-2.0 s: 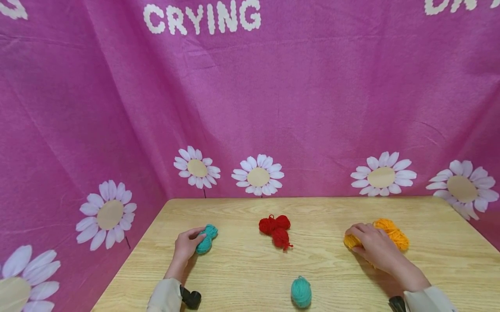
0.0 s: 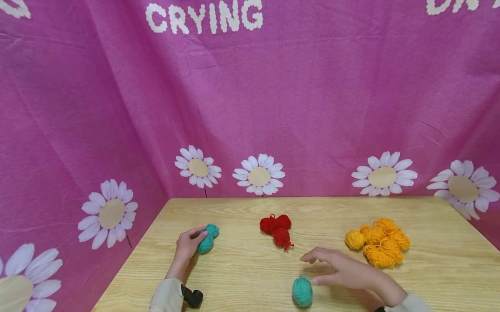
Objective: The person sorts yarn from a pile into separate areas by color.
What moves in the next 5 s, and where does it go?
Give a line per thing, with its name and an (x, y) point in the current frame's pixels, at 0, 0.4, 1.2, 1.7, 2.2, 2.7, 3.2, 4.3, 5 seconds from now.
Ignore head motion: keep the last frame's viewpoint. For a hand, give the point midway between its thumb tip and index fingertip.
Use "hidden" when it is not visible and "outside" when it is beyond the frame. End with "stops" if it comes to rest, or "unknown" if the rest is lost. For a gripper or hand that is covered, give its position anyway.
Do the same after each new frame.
teal yarn ball: (302, 292) (302, 292) (302, 292) (303, 292) (299, 290) (290, 284) (277, 277) (251, 267) (238, 260)
right hand: (307, 265) (301, 275) (298, 287) (299, 287) (295, 284) (286, 277) (275, 270) (250, 260) (236, 252)

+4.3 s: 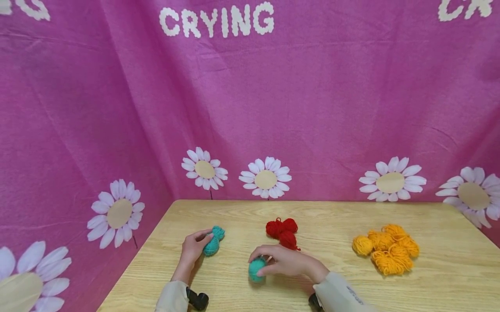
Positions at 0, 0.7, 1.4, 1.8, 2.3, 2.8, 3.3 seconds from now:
teal yarn ball: (258, 270) (244, 263) (235, 259) (231, 254) (227, 251) (221, 252) hidden
right hand: (257, 263) (243, 255) (235, 252) (230, 247) (226, 244) (228, 241) unknown

